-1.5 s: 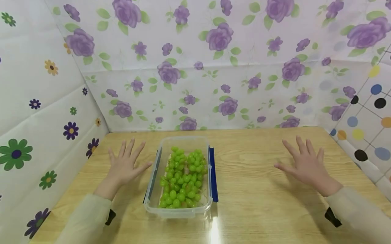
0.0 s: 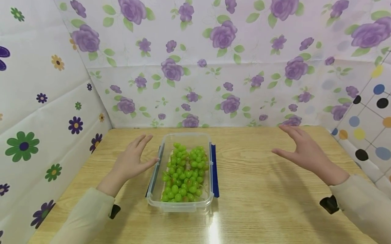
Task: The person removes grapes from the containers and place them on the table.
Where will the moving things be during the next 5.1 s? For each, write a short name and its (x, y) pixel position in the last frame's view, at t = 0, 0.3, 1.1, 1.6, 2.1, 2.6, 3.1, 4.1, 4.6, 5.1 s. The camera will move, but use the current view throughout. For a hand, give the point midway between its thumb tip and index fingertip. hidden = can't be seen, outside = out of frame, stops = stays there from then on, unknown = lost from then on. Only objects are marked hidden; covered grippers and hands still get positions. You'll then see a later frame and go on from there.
left hand: (155, 146) (156, 145) (159, 147) (161, 148) (162, 148) (162, 149) (162, 151) stops
right hand: (271, 139) (266, 140) (248, 147) (233, 153) (220, 159) (202, 164) (193, 171) (176, 182) (175, 188) (174, 191)

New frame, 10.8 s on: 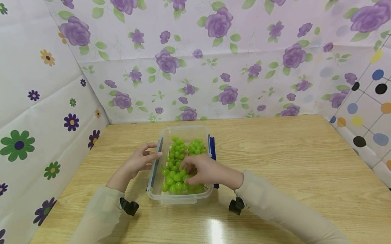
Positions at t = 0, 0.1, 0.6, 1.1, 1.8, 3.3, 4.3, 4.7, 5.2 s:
bunch of green grapes: (181, 183) (181, 182) (181, 177) (182, 172) (185, 163) (204, 145) (223, 135) (227, 135) (228, 137)
right hand: (181, 175) (181, 174) (182, 168) (183, 163) (187, 153) (210, 134) (228, 127) (231, 127) (232, 129)

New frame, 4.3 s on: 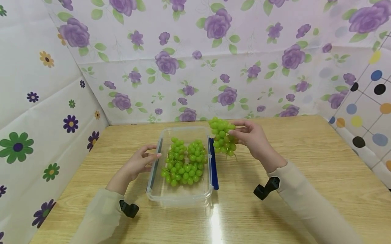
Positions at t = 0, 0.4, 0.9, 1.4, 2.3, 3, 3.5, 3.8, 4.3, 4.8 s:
bunch of green grapes: (223, 136) (227, 136) (227, 138) (228, 141) (230, 147) (232, 150) stops
right hand: (227, 128) (230, 128) (231, 130) (231, 135) (233, 140) (235, 143) stops

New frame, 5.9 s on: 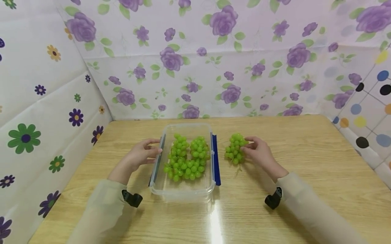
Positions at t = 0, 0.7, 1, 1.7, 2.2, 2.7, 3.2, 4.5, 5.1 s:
right hand: (240, 143) (240, 143) (238, 142) (226, 143) (216, 144) (204, 151) (190, 160) (183, 171) (186, 172)

